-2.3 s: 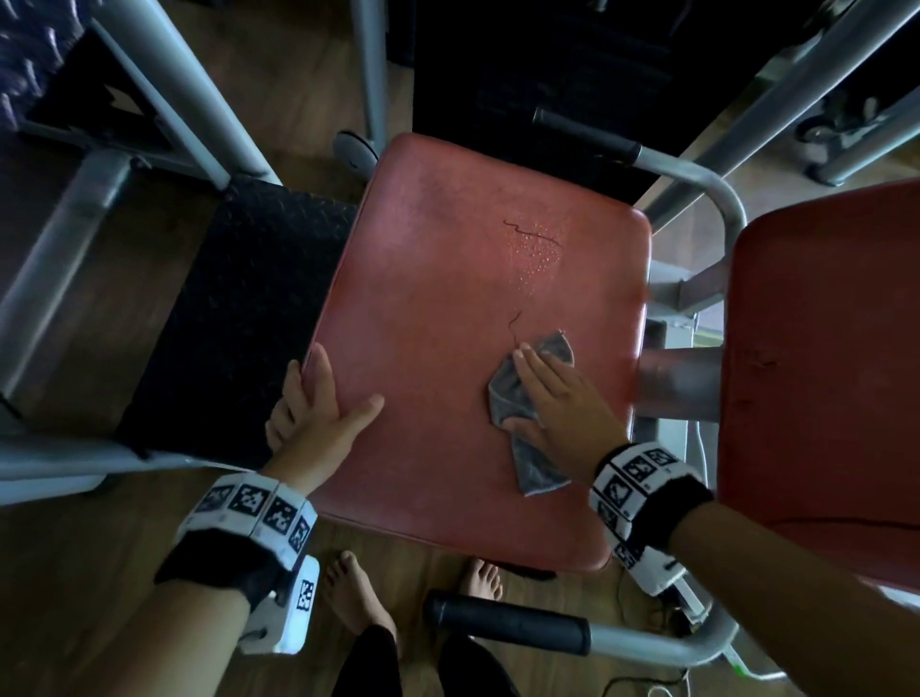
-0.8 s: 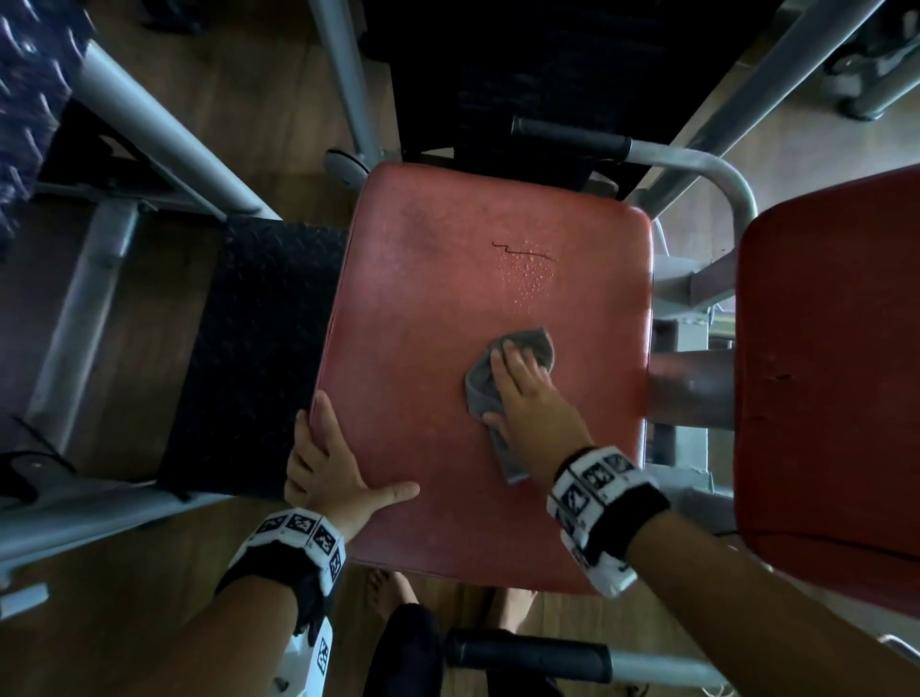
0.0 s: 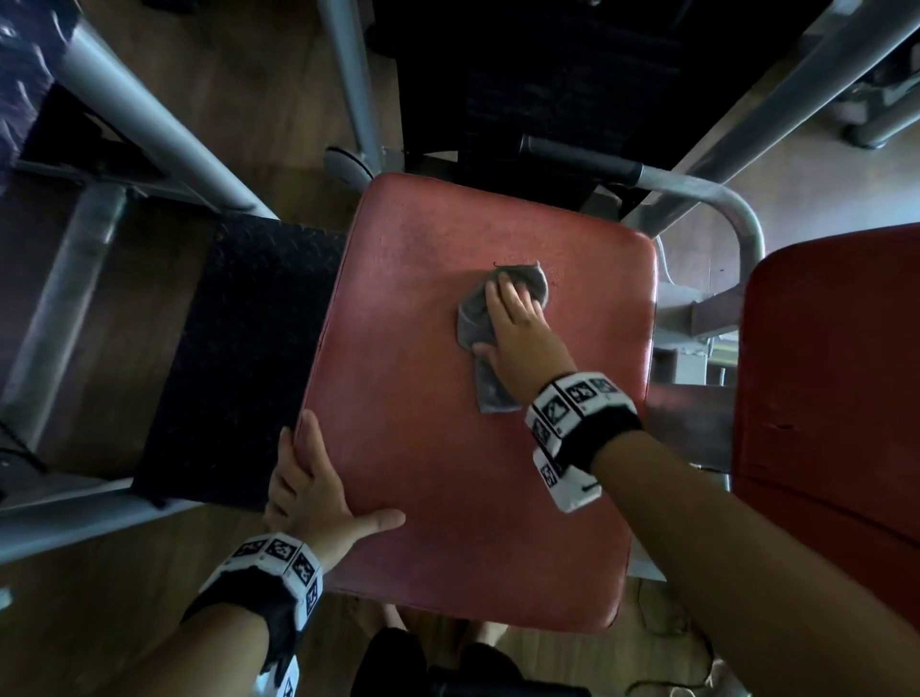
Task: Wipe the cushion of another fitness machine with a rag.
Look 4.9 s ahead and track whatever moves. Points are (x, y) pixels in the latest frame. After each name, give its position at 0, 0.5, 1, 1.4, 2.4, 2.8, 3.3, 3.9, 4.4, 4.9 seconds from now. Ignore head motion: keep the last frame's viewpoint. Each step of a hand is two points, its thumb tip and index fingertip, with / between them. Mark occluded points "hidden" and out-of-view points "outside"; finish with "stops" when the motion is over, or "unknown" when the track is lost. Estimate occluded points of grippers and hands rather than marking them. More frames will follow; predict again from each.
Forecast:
grey rag: (496, 328) (471, 334) (511, 310) (521, 308) (535, 290) (517, 254) (581, 256) (596, 253) (566, 246) (513, 221)
right hand: (476, 343)/(497, 280) (453, 356)/(470, 288) (490, 323)/(513, 260) (505, 328)/(519, 263) (500, 309)/(533, 253) (494, 278)/(508, 220) (549, 224)/(559, 206) (555, 215)/(559, 210) (526, 208)/(525, 202) (471, 191)/(477, 194)

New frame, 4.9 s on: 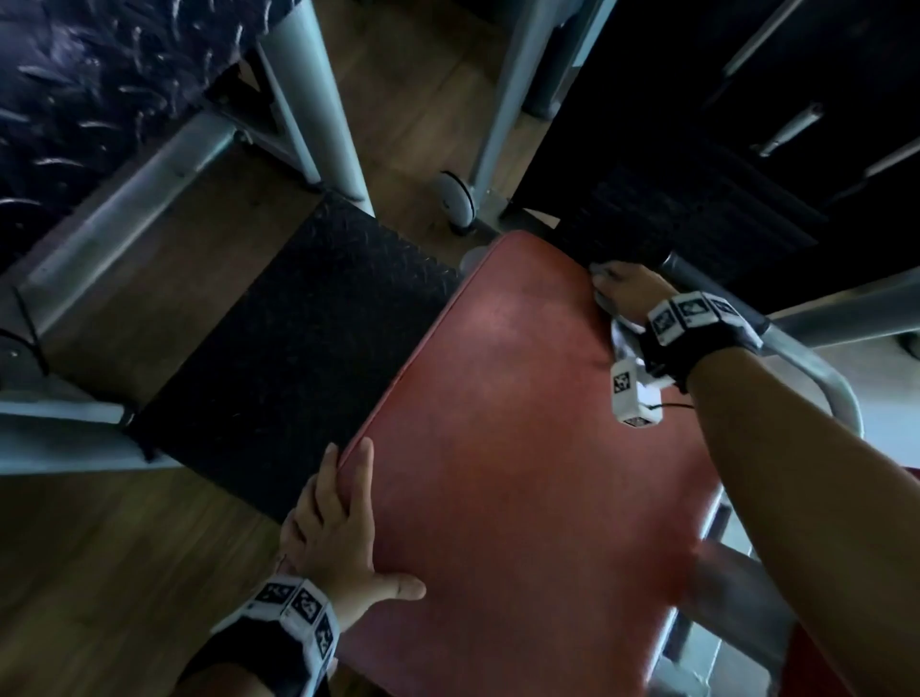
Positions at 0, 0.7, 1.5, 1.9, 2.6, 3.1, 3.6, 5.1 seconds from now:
grey rag: (618, 319) (507, 241) (489, 367) (497, 352) (495, 295) (501, 292) (457, 351) (413, 428)
left hand: (434, 583)/(353, 440) (433, 582)/(353, 441) (426, 527)/(366, 438) (549, 401)/(501, 319) (499, 284)/(478, 271) (504, 277)/(492, 236) (458, 338)/(449, 294) (400, 426)/(393, 364)
right hand: (594, 278)/(594, 281) (493, 254)/(496, 233) (626, 492)/(715, 533) (628, 485)/(718, 527) (644, 481)/(692, 520) (630, 487)/(710, 518) (623, 488)/(718, 525) (628, 486)/(721, 525)

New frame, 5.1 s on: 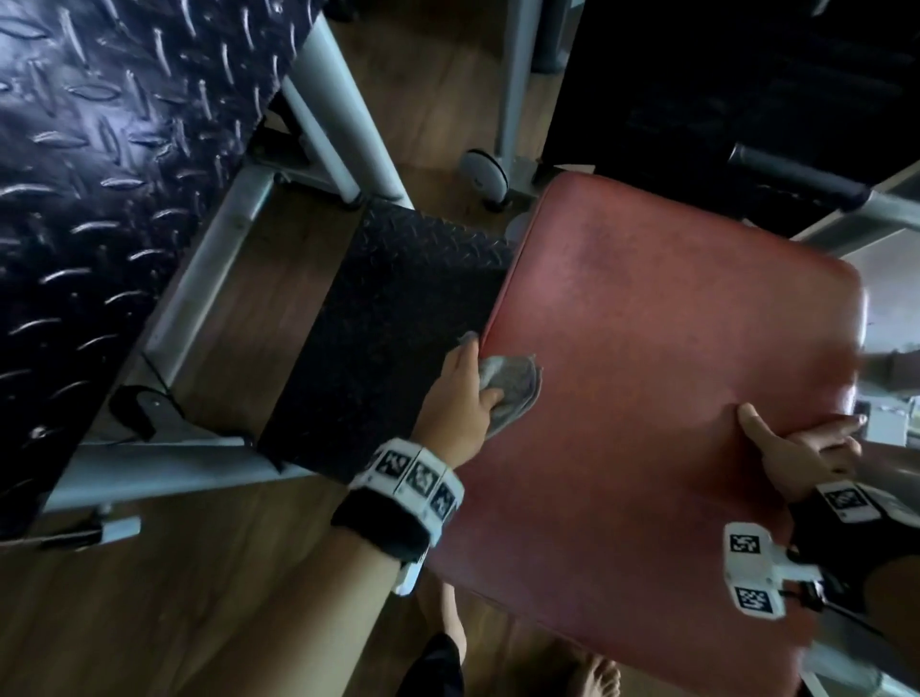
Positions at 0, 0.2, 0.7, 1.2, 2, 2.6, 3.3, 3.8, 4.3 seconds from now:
grey rag: (507, 387) (501, 393) (473, 444) (458, 484) (462, 534) (509, 538) (571, 365) (563, 342) (682, 413)
left hand: (496, 384)/(474, 329) (487, 394)/(471, 335) (468, 457)/(452, 403) (450, 498)/(429, 450) (470, 568)/(428, 541) (523, 583)/(495, 571) (609, 422)/(610, 358) (575, 385)/(576, 329) (683, 466)/(707, 402)
right hand: (745, 399)/(863, 420) (744, 399)/(868, 421) (733, 400)/(822, 406) (731, 384)/(745, 410) (728, 393)/(734, 423) (714, 389)/(727, 428) (735, 405)/(850, 419) (740, 401)/(860, 422) (750, 421)/(858, 418)

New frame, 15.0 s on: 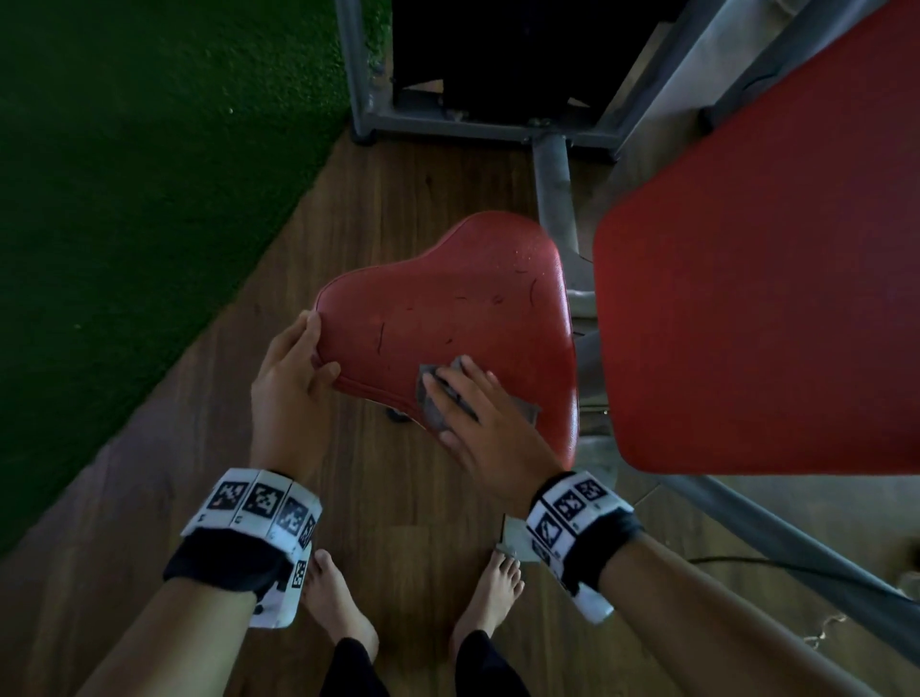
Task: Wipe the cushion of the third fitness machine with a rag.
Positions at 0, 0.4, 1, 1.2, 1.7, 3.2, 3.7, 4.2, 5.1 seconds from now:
grey rag: (457, 395) (450, 385) (456, 343) (527, 325) (531, 382) (521, 380) (562, 372) (505, 375) (471, 375)
right hand: (446, 431)/(432, 379) (442, 422)/(434, 374) (459, 375)/(454, 329) (520, 349)/(536, 308) (508, 404)/(540, 362) (534, 383)/(565, 385) (605, 331)/(610, 334) (494, 417)/(506, 405) (432, 423)/(443, 361)

